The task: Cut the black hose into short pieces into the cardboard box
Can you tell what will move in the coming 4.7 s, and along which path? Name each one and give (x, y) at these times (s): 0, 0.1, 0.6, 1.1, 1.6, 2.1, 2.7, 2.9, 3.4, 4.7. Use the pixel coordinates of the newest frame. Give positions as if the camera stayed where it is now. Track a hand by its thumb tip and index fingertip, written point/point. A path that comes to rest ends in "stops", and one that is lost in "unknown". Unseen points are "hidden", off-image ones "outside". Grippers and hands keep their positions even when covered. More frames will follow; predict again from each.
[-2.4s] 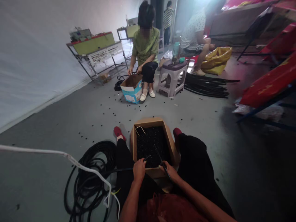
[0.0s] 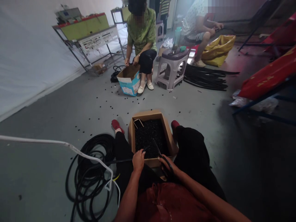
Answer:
coiled black hose: (92, 170) (92, 171) (97, 165) stops
right hand: (159, 158)/(159, 160) (159, 156)/(159, 156) (157, 159)/(158, 156) (153, 162)/(155, 159) (153, 161)/(156, 159) (158, 163)/(157, 160) (159, 162)/(159, 161) (159, 159)/(159, 160) (156, 162)/(157, 158) (153, 161)/(156, 159)

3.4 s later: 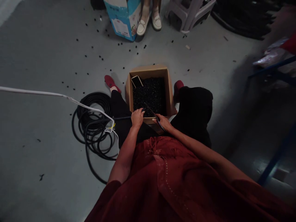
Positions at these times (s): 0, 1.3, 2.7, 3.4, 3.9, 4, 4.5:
black scissors: (155, 115) (153, 116) (160, 114) (159, 110) (157, 113) (156, 115) (154, 116)
left hand: (144, 112)/(143, 109) (145, 112)/(144, 109) (148, 115)/(146, 109) (150, 117)/(149, 115) (145, 114)/(144, 112) stops
right hand: (154, 120)/(154, 116) (151, 119)/(153, 118) (154, 114)/(157, 115) (153, 113)/(156, 112) (153, 118)/(156, 116) (153, 119)/(155, 116) (151, 121)/(153, 118)

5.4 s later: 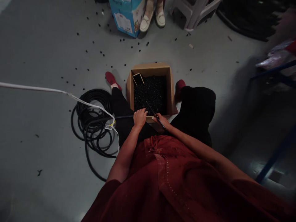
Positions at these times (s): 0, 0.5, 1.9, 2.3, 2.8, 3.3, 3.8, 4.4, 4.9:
black scissors: (155, 114) (155, 114) (154, 116) (154, 116) (155, 113) (158, 115) (158, 115) (157, 114) (161, 115)

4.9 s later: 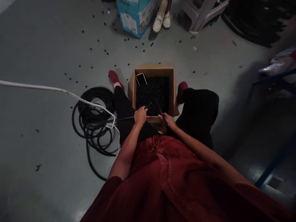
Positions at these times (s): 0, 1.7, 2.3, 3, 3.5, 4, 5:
coiled black hose: (93, 117) (94, 117) (94, 118) (91, 123) (89, 128) (90, 132) (92, 132)
left hand: (146, 110)/(145, 108) (149, 112)/(148, 109) (149, 112)/(148, 110) (148, 109)/(147, 105) (148, 109)/(148, 104) (153, 110)/(152, 104) (156, 113)/(153, 106)

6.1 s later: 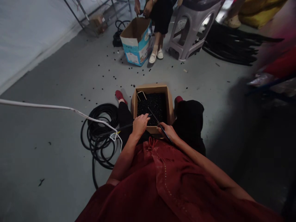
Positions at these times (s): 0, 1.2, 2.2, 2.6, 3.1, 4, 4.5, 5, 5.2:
black scissors: (158, 122) (167, 114) (159, 122) (159, 122) (158, 122) (159, 122) (159, 123) (162, 121) (164, 116)
left hand: (149, 118)/(148, 115) (154, 123)/(156, 118) (148, 117)/(147, 114) (148, 118)/(147, 114) (149, 118)/(148, 114) (150, 118)/(149, 115) (149, 119)/(149, 116) (146, 118)/(148, 116) (150, 120)/(151, 118)
right hand: (158, 128)/(157, 129) (159, 117)/(162, 114) (156, 129)/(157, 123) (155, 130)/(157, 123) (154, 129)/(156, 123) (159, 129)/(157, 127) (160, 129)/(158, 128) (160, 127)/(160, 125) (159, 120)/(160, 119)

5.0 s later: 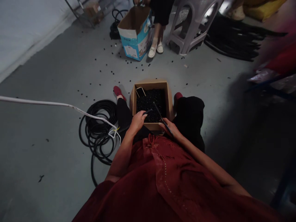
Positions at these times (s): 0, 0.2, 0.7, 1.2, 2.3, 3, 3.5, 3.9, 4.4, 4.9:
black scissors: (161, 118) (164, 113) (165, 110) hidden (159, 119) stops
left hand: (146, 115)/(147, 112) (149, 117)/(150, 115) (153, 121)/(153, 117) (145, 113)/(144, 112) (147, 114)/(147, 113) (148, 115)/(147, 113) (148, 115)/(147, 113) (147, 115)/(147, 113) (144, 113)/(145, 109) (142, 112)/(142, 110)
right hand: (159, 124)/(160, 122) (158, 117)/(160, 115) (158, 114)/(161, 110) unknown

